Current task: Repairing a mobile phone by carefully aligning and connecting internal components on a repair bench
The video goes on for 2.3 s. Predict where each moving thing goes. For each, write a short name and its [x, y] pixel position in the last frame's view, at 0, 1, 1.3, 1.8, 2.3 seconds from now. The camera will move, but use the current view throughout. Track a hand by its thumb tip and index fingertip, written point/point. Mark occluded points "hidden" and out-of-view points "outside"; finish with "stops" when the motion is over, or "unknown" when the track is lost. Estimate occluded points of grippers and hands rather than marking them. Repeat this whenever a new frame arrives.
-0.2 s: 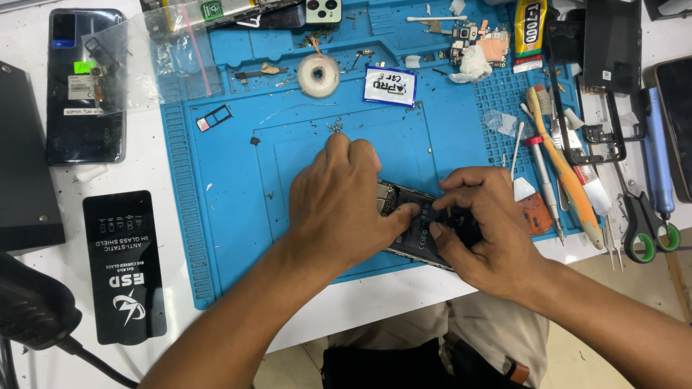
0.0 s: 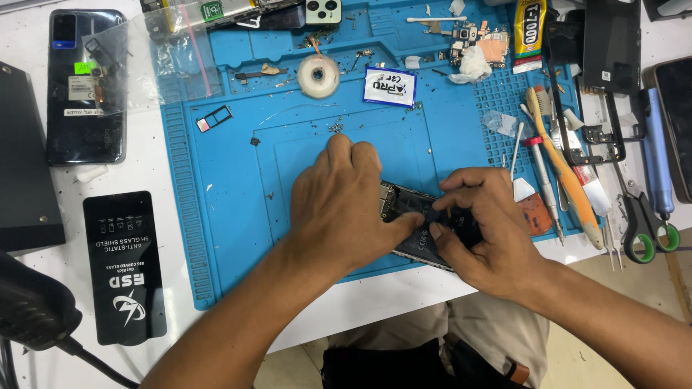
left hand: [420, 220]/[369, 175] [377, 173]/[370, 173] [383, 189]/[395, 180] [380, 187]/[388, 193] [369, 265]/[372, 177]
right hand: [439, 224]/[440, 203] [434, 224]/[433, 205] [432, 226]/[426, 207] [428, 229]/[418, 206] [417, 269]/[432, 188]

